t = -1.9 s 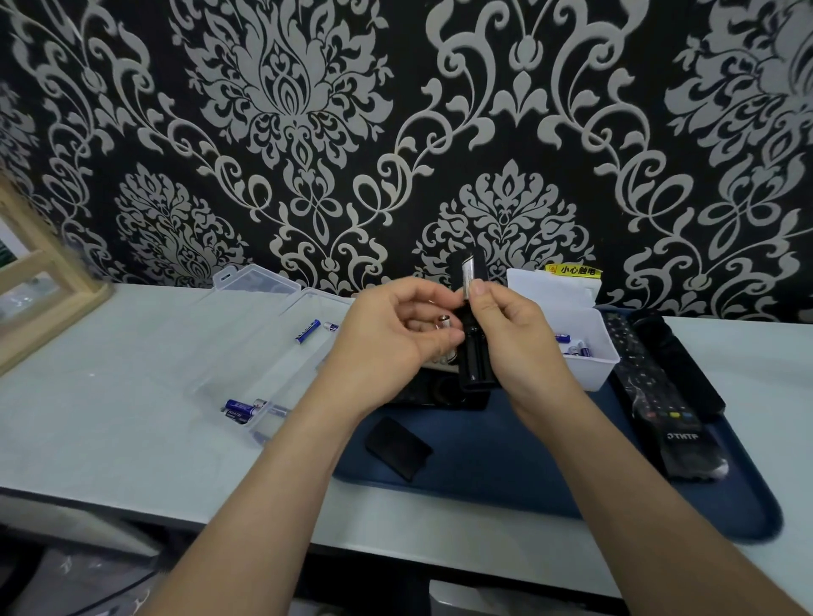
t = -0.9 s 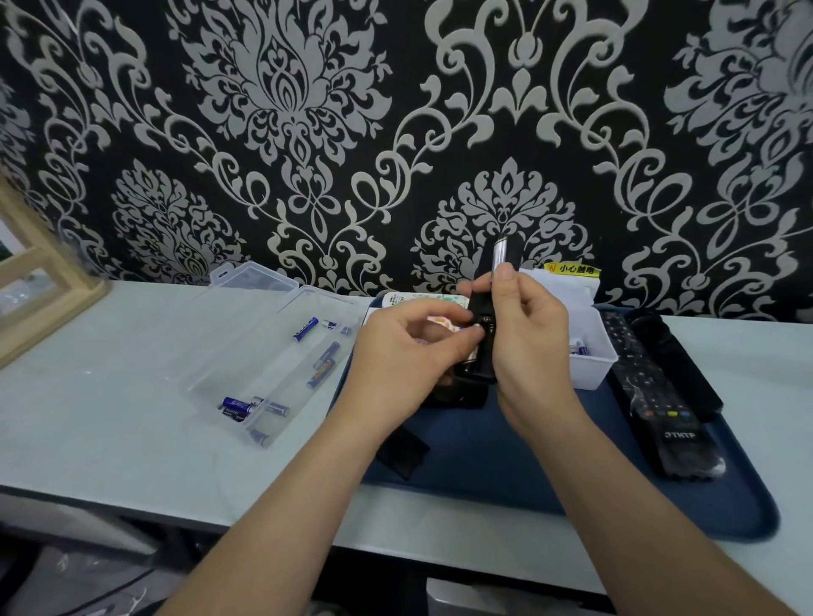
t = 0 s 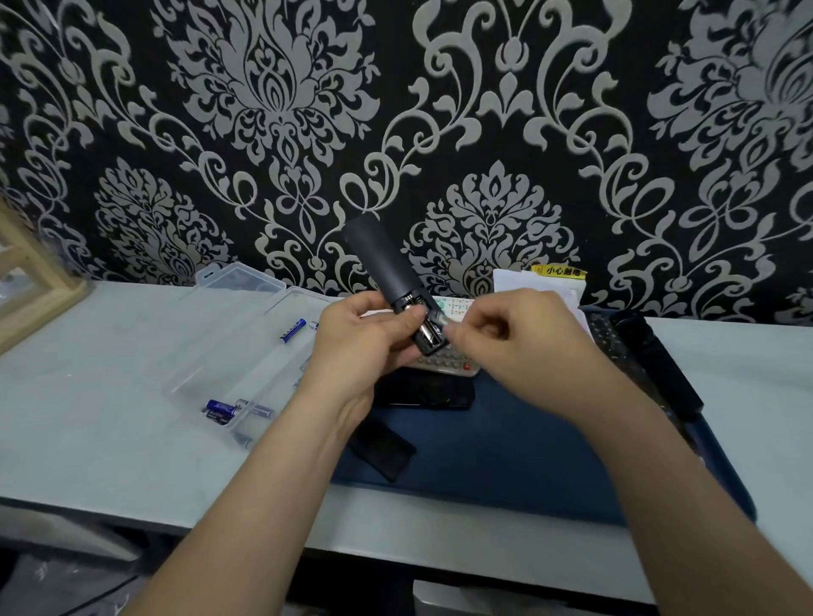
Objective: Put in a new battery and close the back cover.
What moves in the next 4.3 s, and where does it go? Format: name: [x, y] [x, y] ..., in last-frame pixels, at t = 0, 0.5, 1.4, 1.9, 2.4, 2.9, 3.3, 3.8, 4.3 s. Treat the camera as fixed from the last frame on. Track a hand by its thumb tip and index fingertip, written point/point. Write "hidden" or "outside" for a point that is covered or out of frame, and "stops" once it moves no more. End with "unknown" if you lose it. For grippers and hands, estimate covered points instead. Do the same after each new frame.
dark grey slim remote: [395, 282] [415, 294] [414, 298] [407, 298] [423, 308] [449, 299] [438, 306] [457, 293] [444, 295]
small black battery cover: [384, 448] [384, 448] [384, 448] [384, 448] [384, 448] [385, 461] [400, 429] [430, 375] [410, 350]
silver battery: [424, 333] [433, 342] [417, 334] [411, 336] [431, 340] [449, 343] [442, 341] [452, 325] hidden
silver battery: [443, 321] [445, 337] [430, 332] [422, 356] [443, 350] [463, 345] [456, 341] [466, 326] hidden
left hand: [428, 309]/[419, 301] [440, 323]/[435, 304] [449, 343]/[440, 318] [432, 345]/[431, 323] [441, 349]/[442, 334] [409, 442]/[374, 403] [414, 415]/[399, 413] [435, 367]/[430, 346] [435, 356]/[441, 310]
right hand: [442, 326]/[469, 355] [424, 351]/[482, 360] [432, 365]/[443, 368] [427, 361]/[444, 367] [422, 377]/[420, 335] [436, 358]/[433, 335] [419, 352]/[426, 337] [422, 332]/[430, 317] [411, 339]/[410, 319]

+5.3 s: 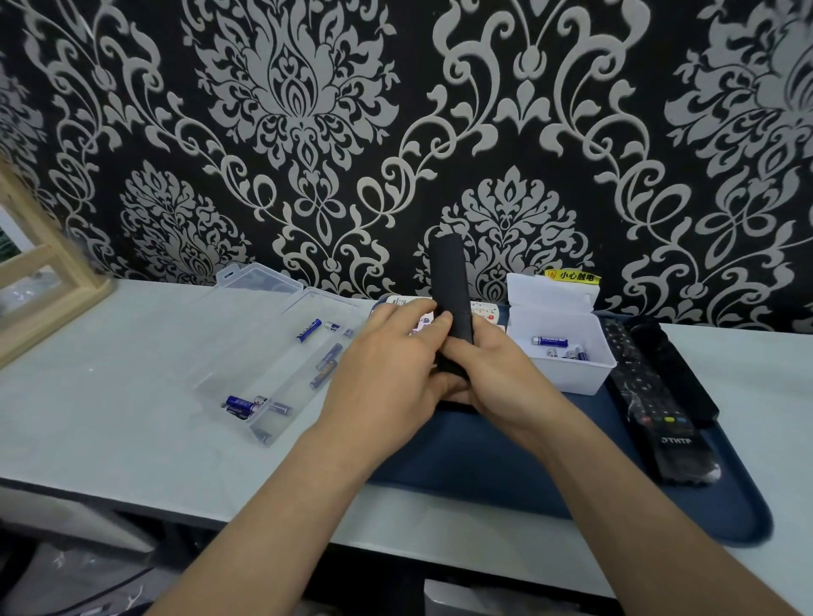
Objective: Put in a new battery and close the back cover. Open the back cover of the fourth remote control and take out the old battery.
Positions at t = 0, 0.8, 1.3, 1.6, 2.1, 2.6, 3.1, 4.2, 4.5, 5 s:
dark grey slim remote: [451, 305] [450, 320] [555, 293] [704, 324] [668, 350] [671, 371] stops
small black battery cover: [455, 354] [458, 370] [562, 348] [709, 376] hidden hidden hidden hidden hidden hidden
black rounded remote: [425, 394] [425, 394] [425, 394] [425, 394] [425, 394] [425, 394] [426, 375] [467, 329] [460, 336] [483, 312]
left hand: [455, 378]/[443, 315] [478, 413]/[482, 307] [562, 386]/[550, 265] [551, 368]/[560, 329] [549, 353]/[554, 346] [428, 361]/[443, 356] [405, 387]/[421, 367] [462, 344]/[470, 385] [458, 361]/[467, 379] [490, 372]/[449, 347]
right hand: [431, 335]/[414, 321] [437, 355]/[427, 355] [539, 316]/[529, 295] [683, 326]/[677, 327] [664, 362]/[674, 372] [542, 326]/[522, 309] [442, 383]/[430, 360] [470, 294]/[440, 311] [458, 307]/[432, 316] [471, 294]/[453, 299]

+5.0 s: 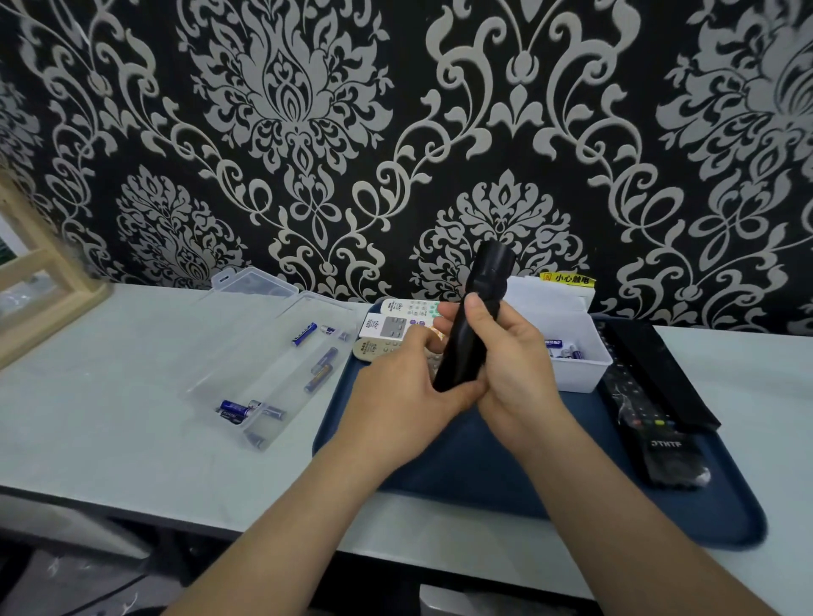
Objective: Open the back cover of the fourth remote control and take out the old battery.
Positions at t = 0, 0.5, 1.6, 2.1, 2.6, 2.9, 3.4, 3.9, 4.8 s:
black rounded remote: [475, 315] [491, 322] [445, 298] [458, 298] [471, 299] [446, 292] [456, 287] [456, 291] [432, 305]
long black back cover: [465, 345] [413, 350] [418, 437] stops
blue battery: hidden [463, 368] [441, 337] [451, 346] [454, 344] [434, 340] [437, 329] [449, 338] [439, 343]
blue battery: hidden [476, 370] [452, 340] [461, 348] [463, 346] [444, 341] [447, 332] [459, 338] [450, 341]
left hand: [484, 375]/[443, 350] [392, 365]/[404, 380] [449, 351]/[442, 335] [460, 359]/[459, 345] [459, 352]/[464, 345] [436, 334]/[453, 330] [444, 336]/[446, 302] [447, 338]/[455, 314] [428, 360]/[441, 309]
right hand: [465, 297]/[447, 302] [500, 280]/[467, 287] [451, 334]/[425, 333] [452, 340]/[427, 331] [449, 367]/[422, 329] [450, 339]/[428, 324] [452, 326]/[426, 316] [463, 310]/[437, 323] [449, 331]/[427, 332]

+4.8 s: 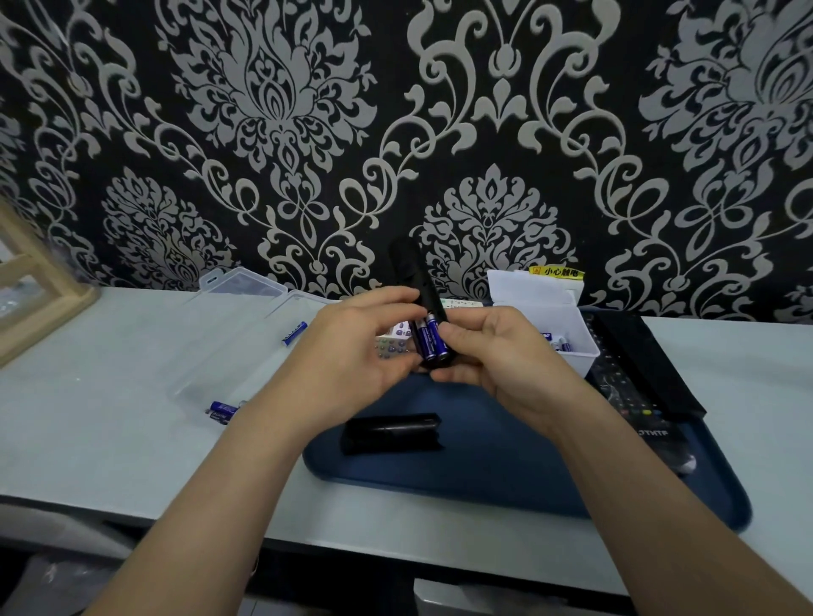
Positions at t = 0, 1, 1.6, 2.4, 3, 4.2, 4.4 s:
black rounded remote: [420, 301] [422, 306] [454, 278] [504, 281] [613, 261] [497, 271] [501, 243]
blue battery: [426, 339] [426, 347] [452, 315] [501, 308] [538, 339] hidden hidden
blue battery: [437, 337] [439, 347] [463, 319] [516, 324] [618, 305] [520, 311] [511, 283]
left hand: [416, 356]/[427, 305] [432, 368]/[431, 336] [451, 344]/[466, 318] [499, 295]/[512, 293] [513, 316]/[546, 298] [527, 319]/[516, 287] [524, 288]/[519, 274]
right hand: [436, 327]/[413, 328] [438, 339]/[415, 333] [462, 316]/[438, 304] [510, 312]/[491, 313] [621, 297]/[595, 289] [528, 313]/[491, 292] [521, 300]/[499, 261]

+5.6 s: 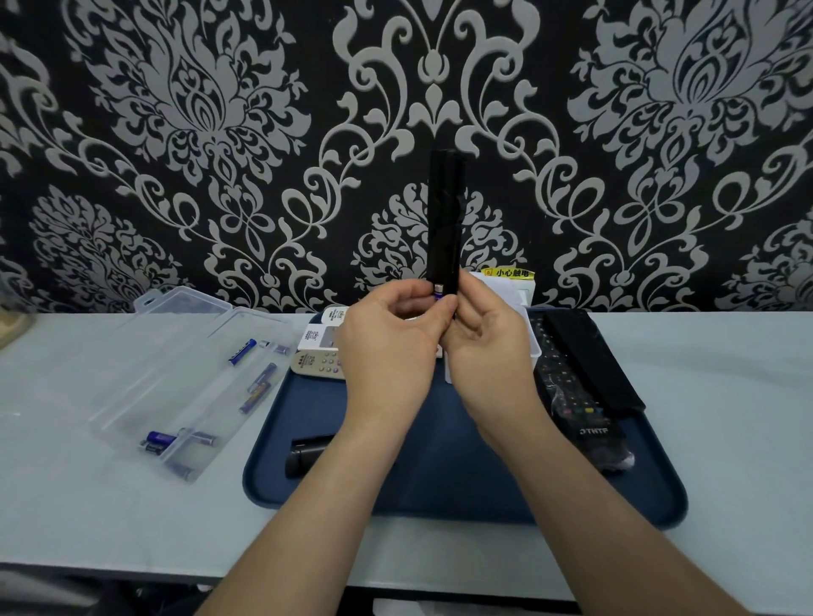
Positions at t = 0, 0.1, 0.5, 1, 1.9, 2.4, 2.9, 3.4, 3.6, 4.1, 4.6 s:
black rounded remote: [445, 235] [445, 235] [447, 234] [454, 245] [481, 257] [487, 260] [497, 269] [505, 285] [514, 288] [559, 259] [533, 252]
blue battery: [438, 292] [437, 292] [434, 294] [441, 295] [453, 289] [434, 299] [455, 297] [460, 336] [462, 329] [492, 312] [488, 313]
left hand: [453, 294]/[441, 284] [453, 293]/[446, 282] [449, 302]/[433, 293] [452, 305]/[441, 291] [462, 304]/[448, 269] [436, 285]/[431, 263] [463, 309]/[456, 290] [442, 327]/[450, 333] [441, 318]/[451, 328] [428, 360]/[455, 366] [441, 382]/[454, 382]
right hand: [442, 319]/[435, 270] [440, 321]/[431, 273] [436, 321]/[427, 277] [439, 318]/[427, 280] [454, 320]/[453, 280] [472, 308]/[457, 280] [475, 317]/[465, 283] [483, 336]/[479, 305] [489, 329]/[480, 305] [512, 308]/[525, 283] [502, 307]/[514, 279]

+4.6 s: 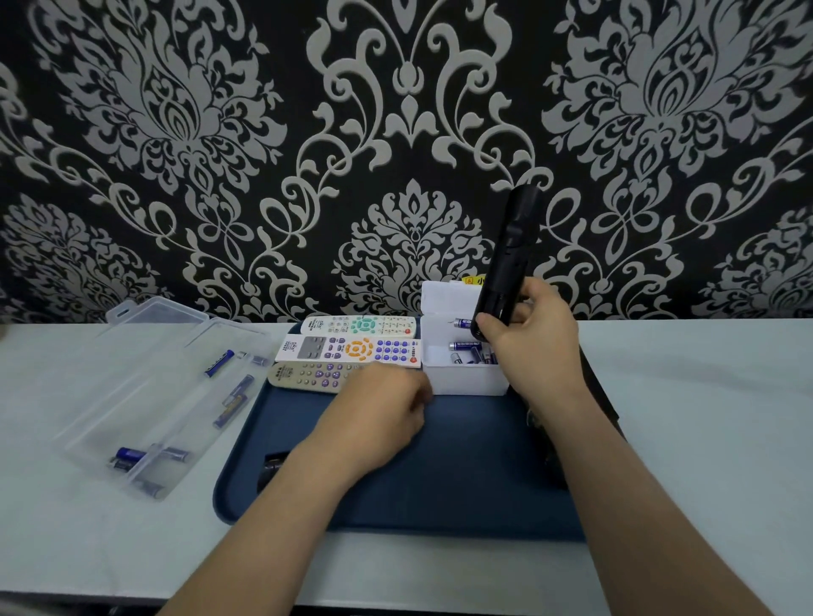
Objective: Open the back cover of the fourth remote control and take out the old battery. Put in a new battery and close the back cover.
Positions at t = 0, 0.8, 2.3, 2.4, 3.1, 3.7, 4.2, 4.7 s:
black rounded remote: [507, 263] [454, 272] [295, 371] [293, 377] [293, 382] [284, 390] [272, 399] [273, 396]
blue battery: [220, 363] [220, 363] [220, 363] [220, 363] [210, 365] hidden hidden [145, 377]
left hand: [418, 393]/[431, 392] [425, 295]/[433, 294] [225, 391]/[255, 376] [218, 393]/[243, 385] [219, 373]/[234, 356] [183, 401]/[226, 388] [154, 452]/[208, 430] [186, 376]/[193, 369]
right hand: [478, 317]/[489, 289] [447, 311]/[436, 288] [297, 378]/[291, 356] [293, 382]/[288, 361] [289, 387]/[281, 369] [275, 396]/[265, 376] [262, 400]/[252, 383] [261, 398]/[251, 378]

